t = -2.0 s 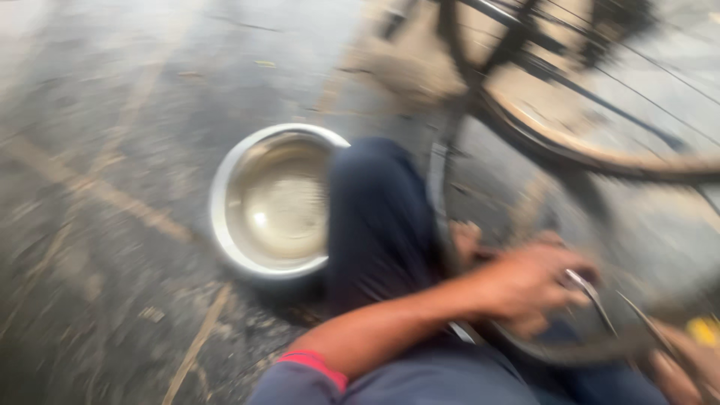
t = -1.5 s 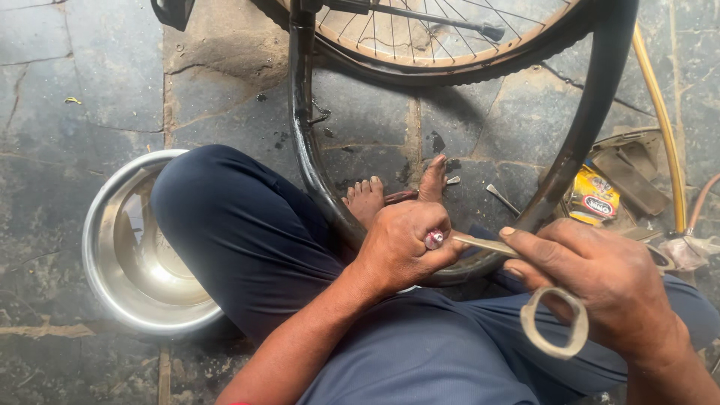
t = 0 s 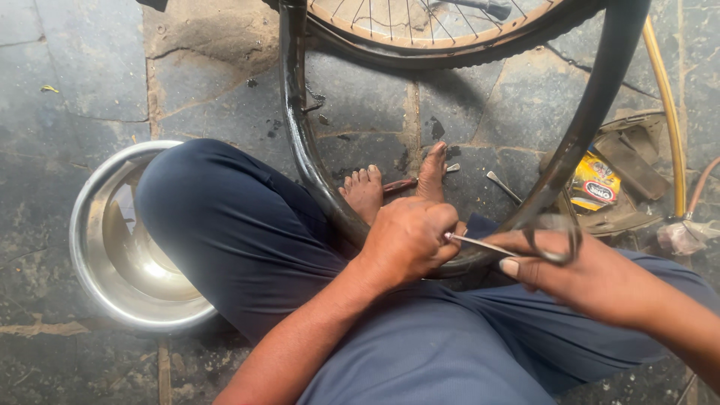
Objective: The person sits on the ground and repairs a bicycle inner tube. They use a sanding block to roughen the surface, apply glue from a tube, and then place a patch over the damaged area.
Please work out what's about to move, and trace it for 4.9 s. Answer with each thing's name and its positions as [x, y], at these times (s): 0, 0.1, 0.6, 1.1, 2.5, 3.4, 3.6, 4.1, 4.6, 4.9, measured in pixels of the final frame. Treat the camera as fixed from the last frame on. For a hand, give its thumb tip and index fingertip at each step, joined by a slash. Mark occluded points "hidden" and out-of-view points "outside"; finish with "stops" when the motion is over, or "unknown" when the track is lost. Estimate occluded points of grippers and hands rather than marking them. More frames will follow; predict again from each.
black bicycle inner tube: [467, 262] [467, 262] [467, 262] [467, 262] [649, 96] outside [364, 281] [327, 91] [237, 62] [273, 79]
red and yellow glue tube: [447, 236] [443, 236] [461, 239] [464, 225] outside [673, 188] hidden hidden hidden outside
metal scissors: [518, 247] [519, 264] hidden hidden hidden hidden hidden hidden hidden hidden
left hand: [460, 240]/[447, 233] [462, 237]/[446, 232] [480, 251]/[464, 239] [489, 236]/[490, 204] [400, 214]/[365, 166] [243, 321]/[223, 298] [153, 248]/[174, 209] [174, 215]/[182, 192] [182, 197]/[204, 182] [175, 185]/[193, 169]
right hand: [511, 266]/[485, 241] [516, 281]/[490, 237] [589, 170]/[598, 145] [537, 205]/[546, 175] outside [496, 233]/[478, 186] [394, 204]/[391, 170] [395, 115]/[403, 86] outside [339, 29]/[349, 1]

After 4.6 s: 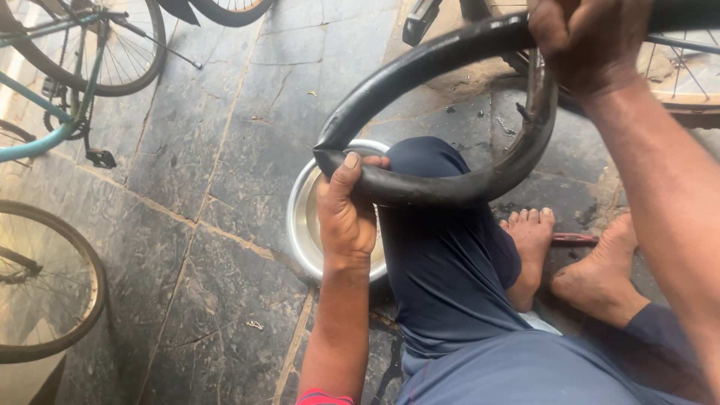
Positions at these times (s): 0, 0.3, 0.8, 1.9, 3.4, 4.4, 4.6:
black bicycle inner tube: [416, 68] [436, 89] [446, 96] [601, 125] [522, 113] [518, 110] [523, 115]
red and yellow glue tube: hidden [505, 35] [485, 63] outside [689, 207] [604, 212] [673, 203]
left hand: [347, 161]/[363, 157] [346, 151]/[358, 147] [372, 155]/[358, 139] [572, 216]/[574, 184] [527, 238]/[549, 206] [527, 235]/[552, 199] [524, 237]/[549, 206]
right hand: [546, 19]/[559, 3] [507, 60]/[525, 37] [480, 85]/[498, 61] outside outside [618, 219]/[666, 204] [718, 201]/[704, 196]

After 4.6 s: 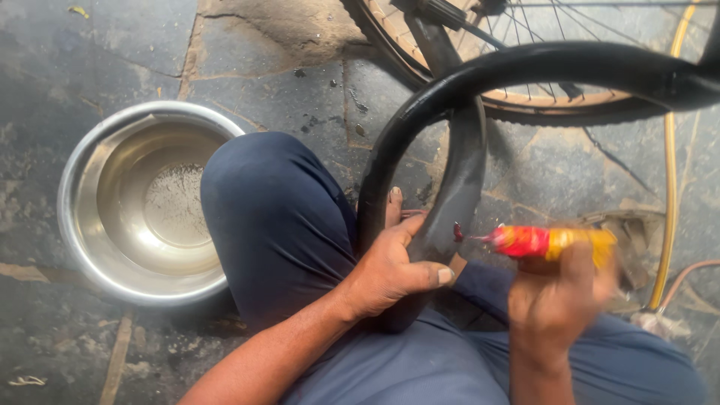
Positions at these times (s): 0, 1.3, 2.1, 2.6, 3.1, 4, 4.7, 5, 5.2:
black bicycle inner tube: [465, 158] [473, 162] [461, 170] [457, 169] [451, 168] [473, 151] [460, 168] [457, 162] [459, 162]
red and yellow glue tube: [548, 242] [473, 255] [457, 259] [452, 261] [449, 260] [591, 229] [585, 265] stops
left hand: [444, 277]/[455, 235] [450, 258]/[453, 218] [437, 266]/[448, 230] [433, 266]/[446, 231] [428, 263]/[439, 226] [440, 259]/[450, 216] [426, 270]/[446, 231] stops
right hand: [583, 249]/[566, 236] [396, 237]/[402, 224] [462, 270]/[460, 252] [440, 278]/[465, 254] [427, 270]/[452, 256] [595, 234]/[614, 222] [456, 328]/[462, 240] [439, 321]/[443, 228] [446, 319]/[444, 227]

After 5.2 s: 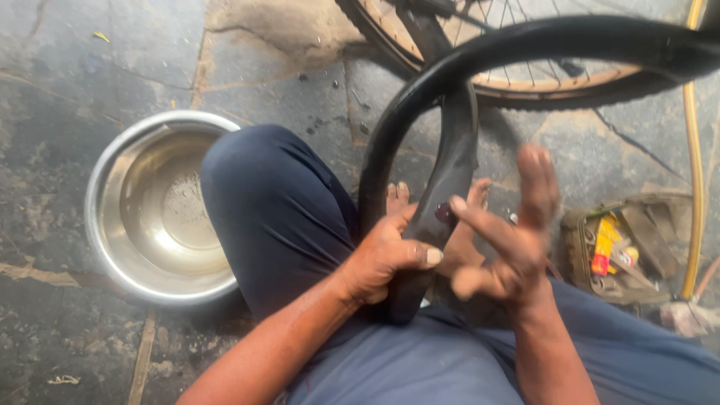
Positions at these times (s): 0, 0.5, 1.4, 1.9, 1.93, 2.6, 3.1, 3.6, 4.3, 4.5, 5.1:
black bicycle inner tube: [457, 141] [464, 145] [443, 129] [445, 130] [448, 129] [454, 134] [448, 154] [466, 148] [483, 148] [478, 134] [455, 116]
left hand: [427, 252]/[449, 213] [433, 254]/[442, 202] [426, 261]/[427, 201] [423, 260]/[443, 212] [425, 262]/[447, 214] [427, 258]/[459, 213] [426, 266]/[452, 227] [444, 249]/[457, 208] [454, 246]/[459, 208] [440, 241]/[448, 200] [412, 239]/[420, 193]
right hand: [452, 298]/[447, 207] [462, 307]/[452, 219] [449, 306]/[437, 214] [454, 305]/[440, 221] [449, 301]/[435, 220] [530, 279]/[492, 241] [515, 216]/[509, 213] [530, 229]/[534, 233] [573, 240]/[579, 248] [616, 244]/[623, 253] [613, 261]/[617, 266]

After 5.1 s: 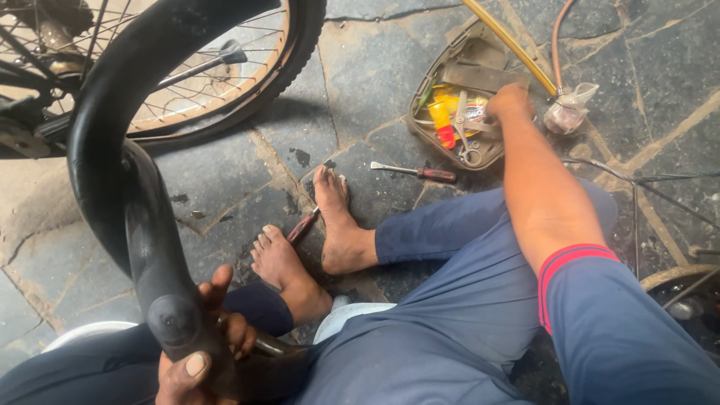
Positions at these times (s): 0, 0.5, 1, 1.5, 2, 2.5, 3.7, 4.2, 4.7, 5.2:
black bicycle inner tube: [146, 214] [148, 210] [149, 219] [162, 221] [156, 221] [152, 221] [156, 224] [156, 215] stops
left hand: [198, 361]/[207, 284] [204, 355]/[210, 280] [205, 355]/[209, 283] [214, 354]/[222, 279] [208, 356]/[214, 283] [206, 358]/[213, 282] [213, 354]/[217, 283] [210, 357]/[217, 282] stops
right hand: [492, 106]/[500, 107] [479, 104]/[494, 103] [472, 139]/[475, 132] [467, 149]/[473, 139] [465, 150]/[470, 140] [464, 154]/[469, 142] [429, 136]/[440, 136] [427, 119]/[437, 127] [447, 140]/[466, 138] [493, 126]/[499, 122]

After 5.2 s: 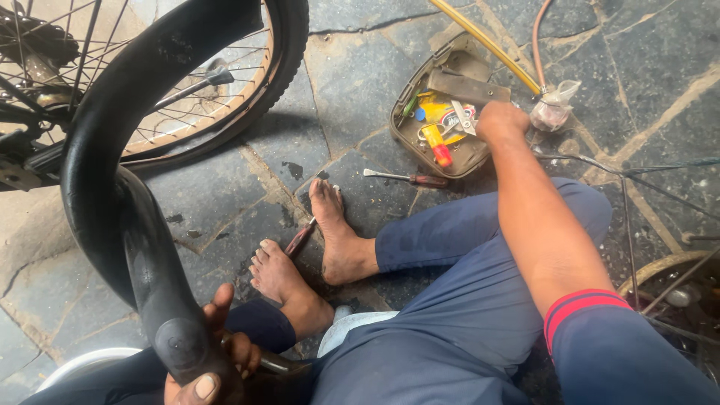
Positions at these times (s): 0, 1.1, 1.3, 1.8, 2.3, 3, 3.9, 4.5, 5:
black bicycle inner tube: [146, 242] [186, 218] [175, 233] [161, 243] [153, 254] [182, 239] [174, 245] [158, 252] [160, 255]
red and yellow glue tube: [436, 145] [420, 139] [312, 256] [258, 347] [256, 356] [291, 314] [292, 304] [282, 310] [274, 309]
small black glue cap: hidden hidden hidden hidden hidden [327, 309] [327, 290] [305, 301] [301, 296]
left hand: [211, 381]/[211, 306] [247, 336]/[263, 282] [240, 340]/[248, 293] [219, 360]/[234, 312] [214, 376]/[226, 323] [249, 337]/[258, 294] [254, 338]/[262, 291] [243, 345]/[250, 296] [243, 344]/[241, 290]
right hand: [485, 124]/[490, 120] [424, 149]/[440, 145] [333, 260]/[343, 234] [267, 366]/[256, 307] [433, 159]/[420, 152] [361, 296]/[344, 258] [311, 316]/[326, 281] [316, 302]/[309, 286] [300, 305]/[301, 288]

